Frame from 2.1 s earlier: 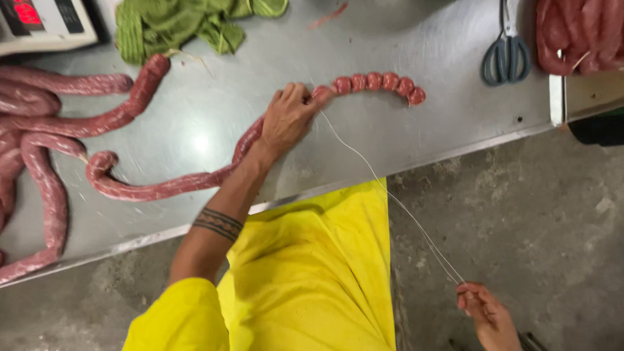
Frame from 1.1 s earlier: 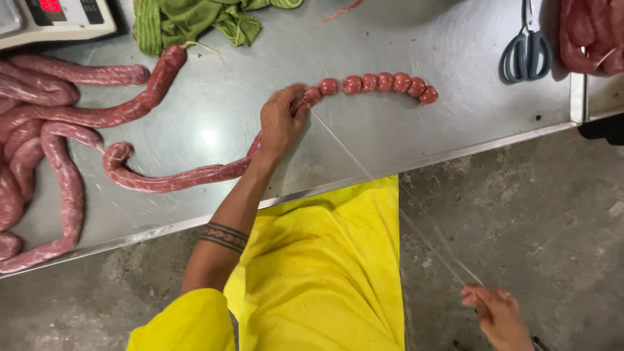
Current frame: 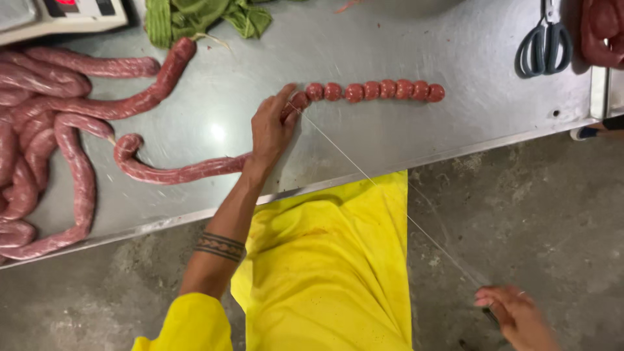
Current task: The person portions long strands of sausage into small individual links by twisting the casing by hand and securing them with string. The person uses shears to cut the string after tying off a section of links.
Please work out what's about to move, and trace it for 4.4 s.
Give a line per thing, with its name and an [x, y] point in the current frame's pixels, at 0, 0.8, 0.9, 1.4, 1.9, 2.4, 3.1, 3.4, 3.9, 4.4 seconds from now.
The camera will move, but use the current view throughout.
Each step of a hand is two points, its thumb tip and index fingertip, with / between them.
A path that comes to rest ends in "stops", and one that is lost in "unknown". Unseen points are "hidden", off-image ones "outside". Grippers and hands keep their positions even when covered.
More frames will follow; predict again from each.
chain of small round sausage links: [371, 91] [350, 81] [343, 87] [338, 91] [329, 100] [325, 91] [316, 97] [308, 95] [339, 93] [362, 77]
red sausage strand: [185, 174] [180, 170] [172, 175] [165, 178] [183, 177] [160, 189] [183, 179] [171, 170] [190, 162] [186, 149]
white string: [388, 198] [350, 159] [302, 138] [327, 149] [351, 160] [419, 218] [325, 165] [381, 193] [346, 162] [373, 181]
left hand: [301, 111]/[299, 92] [279, 116]/[270, 97] [273, 115]/[266, 104] [273, 147]/[282, 128] [265, 133]/[248, 110] [258, 145]/[268, 134] [243, 142]/[229, 127] [242, 135]/[245, 120] [251, 138]/[242, 130] [263, 93]/[256, 98]
right hand: [481, 286]/[475, 286] [291, 166]/[283, 122] [338, 208]/[334, 165] [525, 228]/[537, 210] [284, 171]/[270, 138] [497, 269]/[492, 267] [265, 196]/[251, 156] [508, 260]/[503, 253] [411, 102]/[440, 66] [473, 251]/[466, 243]

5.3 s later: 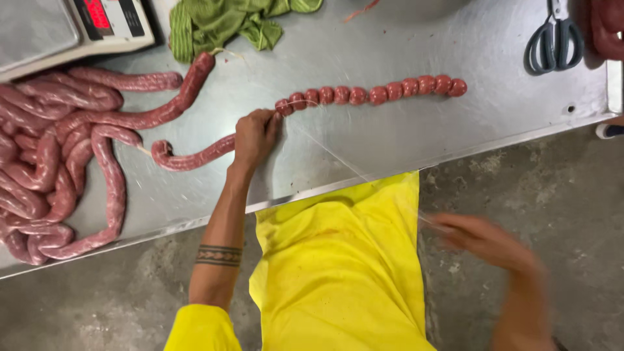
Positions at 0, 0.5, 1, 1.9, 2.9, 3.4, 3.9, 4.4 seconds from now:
chain of small round sausage links: [359, 96] [360, 99] [358, 101] [359, 104] [347, 106] [343, 110] [352, 103] hidden
red sausage strand: [210, 153] [211, 152] [212, 154] [223, 154] [211, 159] [210, 161] [226, 177] [226, 177]
white string: [351, 168] [399, 158] [357, 168] [372, 156] [372, 156] [372, 156] [372, 156] [371, 165]
blue-handled shears: [555, 37] [555, 37] [555, 37] [548, 58] [315, 192] [427, 136] [544, 24] [544, 24]
left hand: [278, 120]/[278, 121] [284, 136]/[279, 117] [287, 127]/[278, 110] [287, 135]/[281, 124] [271, 157]/[268, 157] [275, 162]/[262, 148] [326, 116]/[316, 115] outside
right hand: [447, 241]/[443, 213] [575, 190]/[605, 177] [298, 207]/[286, 167] [542, 76]/[568, 71] [358, 195]/[333, 211] [435, 141]/[423, 139] [509, 69]/[518, 60] [389, 99]/[391, 92]

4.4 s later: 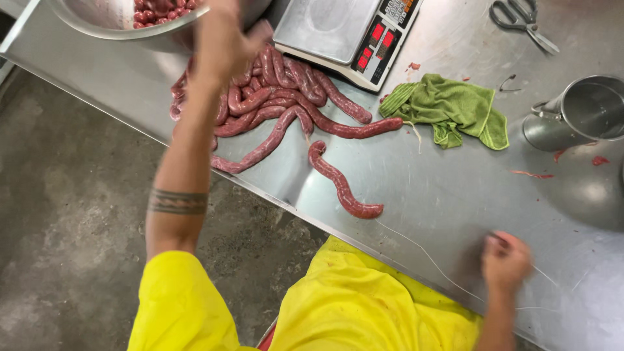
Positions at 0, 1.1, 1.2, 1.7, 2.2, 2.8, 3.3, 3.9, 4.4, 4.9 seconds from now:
red sausage strand: [338, 183] [464, 190] [456, 187] [449, 185] [451, 187] [443, 178] [458, 180] [441, 184] [446, 186] [421, 198]
white string: [441, 270] [478, 296] [469, 272] [456, 280] [474, 294] [424, 260] [448, 266] [454, 282] [448, 332] hidden
left hand: [262, 31]/[246, 6] [448, 271]/[471, 260] [444, 236]/[445, 222] [456, 245]/[451, 243] [436, 236]/[435, 236] [434, 236]/[427, 229] [439, 251]/[451, 246] [427, 237]/[423, 236] [403, 185]/[396, 184] [444, 262]/[472, 243]
right hand: [491, 238]/[497, 234] [485, 338]/[481, 334] [497, 329]/[498, 328] [468, 322]/[468, 301] [521, 344]/[513, 333] [435, 273]/[431, 268] [465, 260]/[463, 248] [499, 323]/[491, 311] outside [460, 262]/[462, 264]

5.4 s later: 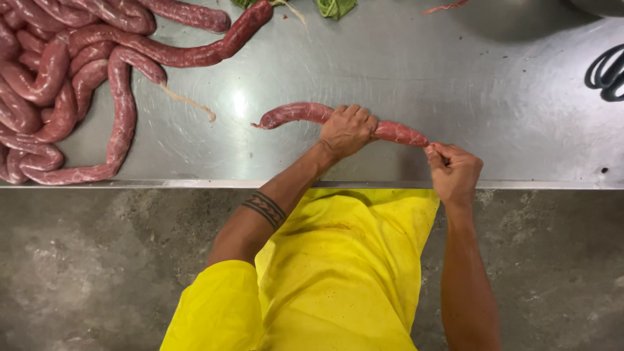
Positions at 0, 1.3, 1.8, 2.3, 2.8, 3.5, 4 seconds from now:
red sausage strand: [341, 119] [374, 95] [359, 105] [305, 117] [451, 170] [320, 113] [353, 106]
white string: hidden [462, 170] hidden hidden hidden hidden [469, 202]
left hand: [379, 133]/[371, 119] [306, 117]/[297, 115] [293, 129]/[299, 133] [208, 151]/[216, 160] [353, 118]/[369, 94] [398, 105]/[404, 83] [433, 116]/[456, 98]
right hand: [431, 148]/[433, 144] [472, 105]/[473, 101] [431, 98]/[433, 72] [386, 120]/[398, 85] [402, 124]/[414, 96] [450, 118]/[478, 78] [524, 303]/[519, 296]

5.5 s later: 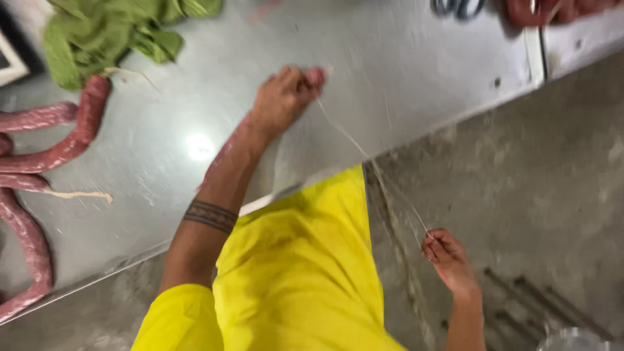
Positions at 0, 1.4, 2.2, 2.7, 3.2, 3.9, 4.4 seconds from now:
red sausage strand: [249, 122] [259, 121] [256, 117] [265, 128] [262, 130] [275, 119] [275, 112]
white string: [375, 166] [371, 189] [354, 115] [381, 177] [382, 180] [383, 183] [370, 108]
left hand: [312, 103]/[314, 101] [295, 111]/[307, 105] [291, 112]/[298, 109] [288, 114]/[295, 112] [276, 118]/[258, 85] [285, 133]/[294, 124] [273, 130]/[286, 108]
right hand: [432, 251]/[428, 251] [444, 270]/[446, 277] [415, 130]/[449, 103] [455, 249]/[448, 241] [318, 84]/[313, 69] [447, 249]/[441, 237] [532, 129]/[568, 108]

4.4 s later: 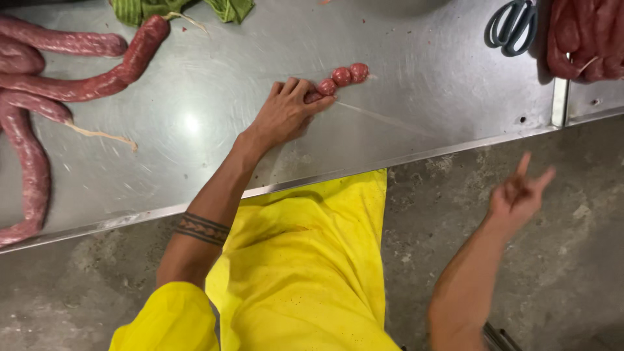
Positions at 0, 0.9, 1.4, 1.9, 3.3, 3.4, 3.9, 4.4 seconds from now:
red sausage strand: [312, 97] [300, 102] [312, 95] [304, 93] [300, 105] [304, 99] [322, 103] [317, 85]
white string: [390, 121] [384, 187] [385, 141] [392, 187] [369, 192] [376, 195] [332, 154] [342, 154]
left hand: [310, 113]/[331, 95] [301, 114]/[310, 108] [290, 119]/[275, 92] [292, 131]/[301, 123] [268, 133]/[263, 123] [273, 141]/[287, 125] [284, 134]/[273, 111] [275, 141]/[274, 138]
right hand: [530, 176]/[559, 166] [455, 247]/[461, 234] [297, 113]/[296, 102] [456, 261]/[451, 250] [454, 251]/[448, 245] [464, 255]/[461, 252] [364, 148]/[400, 122] [344, 75]/[338, 53]

